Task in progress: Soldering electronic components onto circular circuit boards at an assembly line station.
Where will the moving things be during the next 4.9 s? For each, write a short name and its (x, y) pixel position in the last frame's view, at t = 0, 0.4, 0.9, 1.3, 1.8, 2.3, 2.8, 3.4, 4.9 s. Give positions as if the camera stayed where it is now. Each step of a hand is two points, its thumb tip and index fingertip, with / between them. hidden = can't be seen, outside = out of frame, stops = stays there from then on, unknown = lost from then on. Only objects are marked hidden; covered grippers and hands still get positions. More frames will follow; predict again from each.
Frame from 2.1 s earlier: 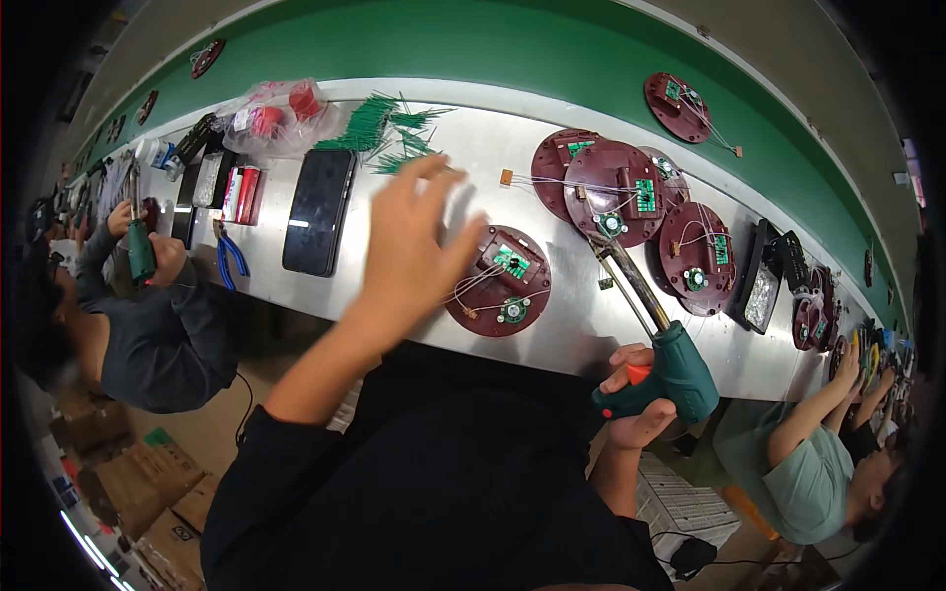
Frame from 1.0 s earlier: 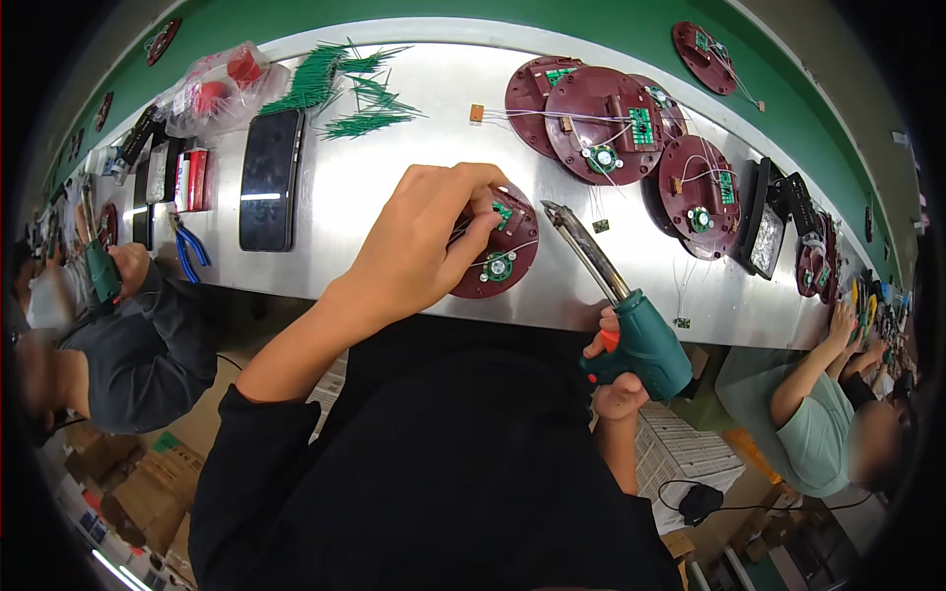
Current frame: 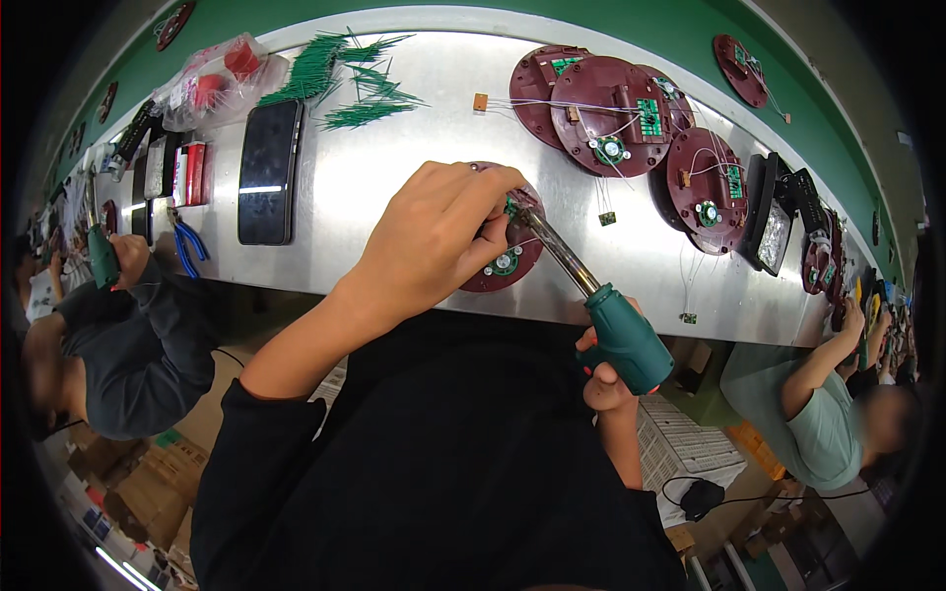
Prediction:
green soldering gun: (610, 310) (637, 308) (609, 311) (609, 310) (630, 301) (592, 291) (610, 280) (622, 281) (589, 272)
maroon disc with circuit board: (491, 232) (493, 232) (492, 232) (491, 233) (490, 232) (463, 234) (462, 217) (457, 217) (441, 224)
left hand: (497, 219)/(522, 184) (498, 221)/(520, 186) (502, 218)/(521, 190) (501, 217)/(520, 192) (496, 218)/(514, 191) (471, 223)/(488, 197) (456, 225)/(461, 204) (497, 202)/(495, 194) (473, 210)/(463, 209)
right hand: (591, 370)/(584, 329) (625, 376)/(594, 323) (585, 371)/(585, 324) (584, 370)/(586, 323) (623, 375)/(595, 308) (578, 331)/(579, 309) (605, 339)/(589, 285) (616, 339)/(591, 289) (577, 318)/(574, 314)

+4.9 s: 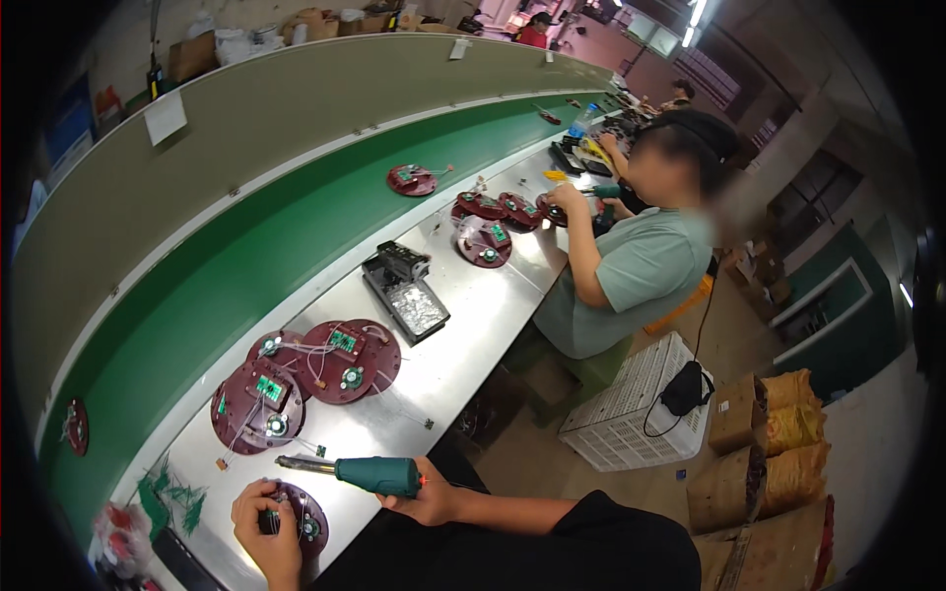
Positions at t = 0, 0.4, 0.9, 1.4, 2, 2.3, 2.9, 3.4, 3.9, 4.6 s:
green soldering gun: (358, 471) (405, 439) (386, 465) (387, 471) (390, 453) (394, 442) (397, 436) (371, 444) (370, 445) (401, 424)
maroon disc with circuit board: (291, 522) (305, 504) (306, 512) (305, 512) (304, 513) (304, 511) (292, 518) (156, 370) (231, 267) (231, 267)
maroon disc with circuit board: (77, 426) (77, 426) (77, 426) (77, 426) (77, 426) (77, 426) (77, 426) (77, 426) (126, 338) (283, 552)
left hand: (282, 504)/(277, 509) (298, 493)/(290, 495) (298, 496)/(289, 502) (298, 496)/(288, 502) (296, 496)/(287, 500) (299, 497)/(289, 501) (326, 543)/(297, 502) (148, 361)/(129, 358) (141, 353)/(105, 340) (319, 574)/(265, 519)
right hand: (379, 499)/(385, 495) (431, 484)/(400, 463) (410, 499)/(396, 482) (407, 502)/(400, 485) (425, 490)/(393, 466) (430, 476)/(396, 457) (430, 467)/(389, 438) (396, 470)/(376, 463) (394, 470)/(373, 461) (437, 451)/(395, 431)

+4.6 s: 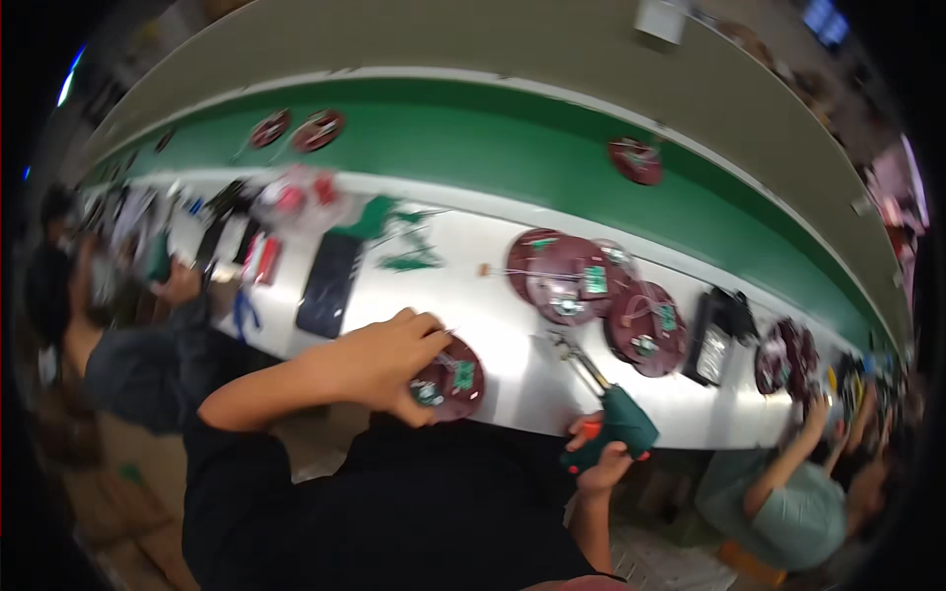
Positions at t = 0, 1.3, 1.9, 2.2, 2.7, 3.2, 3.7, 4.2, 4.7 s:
green soldering gun: (618, 403) (606, 394) (599, 420) (596, 424) (579, 424) (576, 425) (592, 419) (609, 417) (607, 418)
maroon disc with circuit board: (445, 378) (486, 369) (486, 369) (490, 370) (489, 373) stops
left hand: (426, 413)/(446, 338) (410, 255)/(410, 250) (472, 349)/(471, 338) (485, 352)/(490, 340) (484, 362)/(482, 354) (489, 362)/(482, 355) (491, 359)/(483, 353) (507, 352)/(505, 341) (509, 361)/(501, 355)
right hand: (620, 448)/(601, 400) (612, 445)/(577, 403) (595, 469)/(576, 425) (586, 472)/(572, 428) (571, 463)/(559, 438) (564, 465)/(559, 445) (584, 467)/(569, 426) (608, 466)/(581, 428) (601, 468)/(579, 428)

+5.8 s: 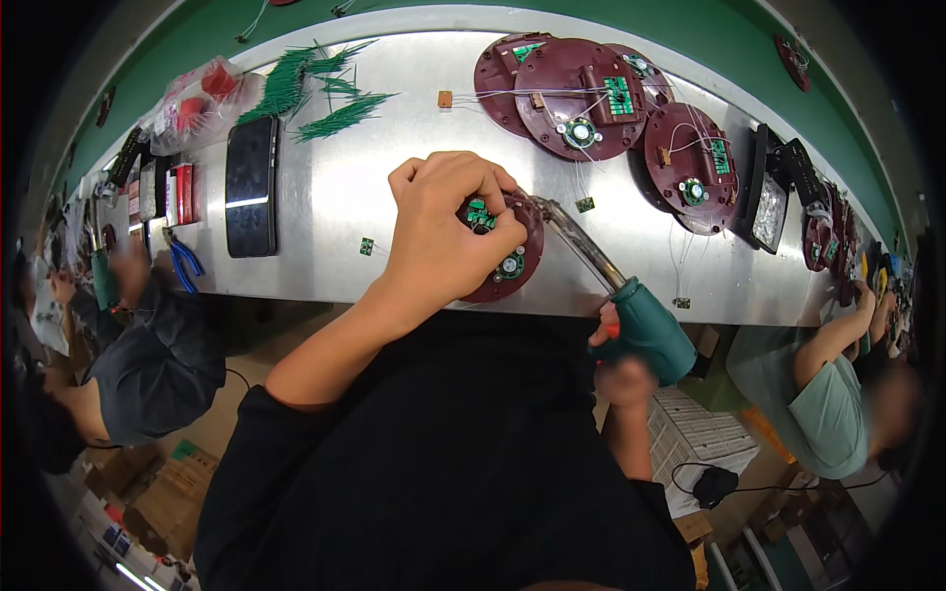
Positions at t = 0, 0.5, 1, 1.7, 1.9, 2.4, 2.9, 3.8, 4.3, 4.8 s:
green soldering gun: (636, 303) (634, 298) (637, 291) (639, 291) (624, 283) (624, 274) (658, 287) (641, 284) (639, 301) (610, 310)
maroon disc with circuit board: (491, 241) (492, 248) (468, 251) (813, 95) stops
maroon disc with circuit board: (179, 36) (179, 36) (179, 36) (179, 36) outside (399, 22) (459, 238) (470, 234) stops
left hand: (504, 223)/(488, 216) (503, 227)/(491, 222) (488, 209)/(473, 209) outside outside (394, 85)/outside (481, 293)/(493, 184) (361, 110)/(360, 103) (473, 223)/(463, 209) (488, 227)/(477, 218)
right hand: (623, 366)/(601, 313) (626, 366)/(607, 297) (637, 359)/(612, 291) (632, 356)/(611, 285) (614, 332)/(604, 294) (614, 323)/(599, 287) (651, 366)/(615, 286) (639, 364)/(604, 281) (636, 379)/(606, 299) (607, 372)/(584, 320)

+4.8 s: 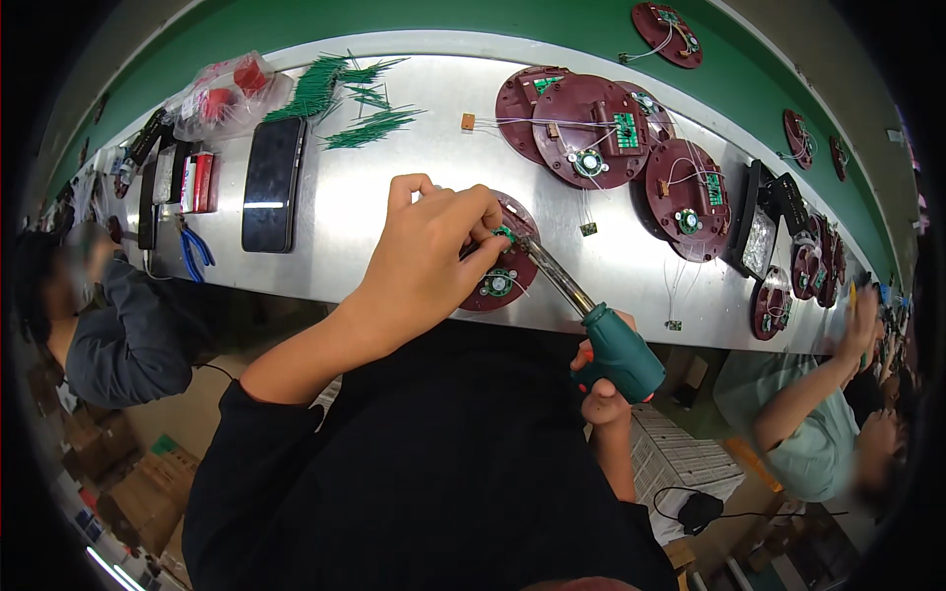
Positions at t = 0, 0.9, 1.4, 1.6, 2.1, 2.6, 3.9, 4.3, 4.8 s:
green soldering gun: (606, 328) (624, 324) (658, 324) (659, 321) (659, 323) (659, 322) (617, 326) (634, 334) (626, 336)
maroon disc with circuit board: (486, 251) (488, 254) (488, 253) (492, 248) (497, 242) (500, 248) (506, 263) stops
left hand: (498, 244)/(490, 234) (501, 237)/(495, 223) (512, 259)/(506, 241) (519, 256)/(521, 234) (515, 250)/(527, 236) (517, 254)/(524, 241) (517, 247)/(514, 241) (524, 252)/(514, 246) (516, 249)/(506, 245)
right hand: (602, 385)/(581, 338) (611, 388)/(593, 326) (653, 393)/(617, 324) (653, 392)/(617, 322) (657, 394)/(619, 323) (658, 393)/(616, 324) (606, 380)/(593, 348) (617, 392)/(602, 339) (621, 389)/(593, 348)

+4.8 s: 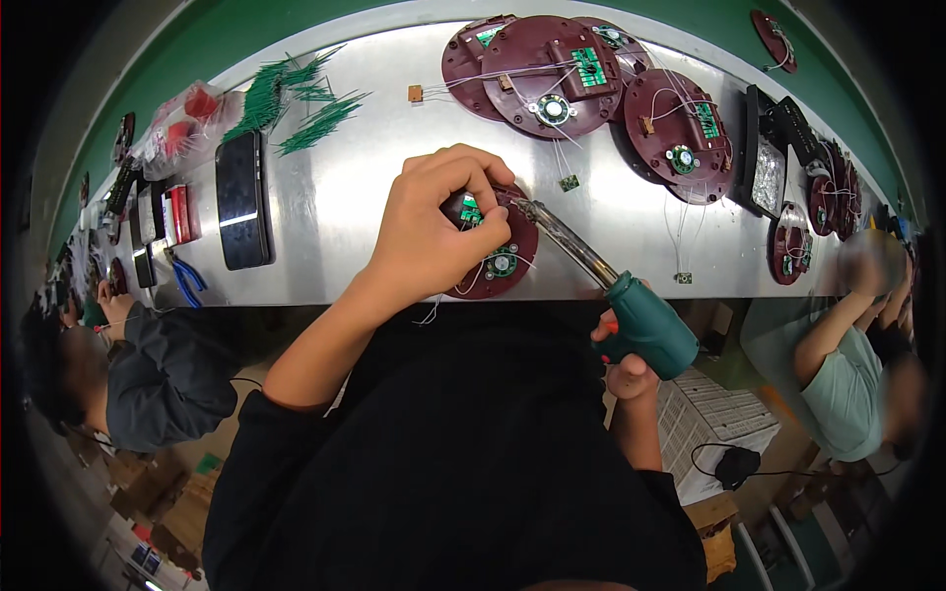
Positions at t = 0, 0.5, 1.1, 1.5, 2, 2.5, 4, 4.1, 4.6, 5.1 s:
green soldering gun: (631, 297) (620, 298) (640, 288) (645, 283) (662, 289) (690, 305) (619, 269) (616, 275) (601, 278) (594, 280)
maroon disc with circuit board: (482, 239) (483, 241) (479, 242) (470, 231) outside outside stops
maroon disc with circuit board: (550, 77) (550, 77) (550, 77) (550, 77) (550, 77) (551, 82) (451, 214) stops
left hand: (494, 219)/(481, 217) (498, 219)/(483, 219) (492, 220)/(477, 214) (471, 258)/(469, 206) (422, 0)/outside (535, 155)/(577, 27) (400, 166)/(400, 156) (430, 187)/(431, 179) (443, 201)/(440, 193) (441, 203)/(440, 192)
right hand: (629, 359)/(599, 313) (611, 361)/(597, 316) (634, 358)/(608, 296) (643, 354)/(611, 299) (659, 359)/(624, 301) (686, 381)/(647, 302) (616, 351)/(590, 268) (608, 353)/(586, 276) (587, 345)/(575, 300) (567, 347)/(574, 306)

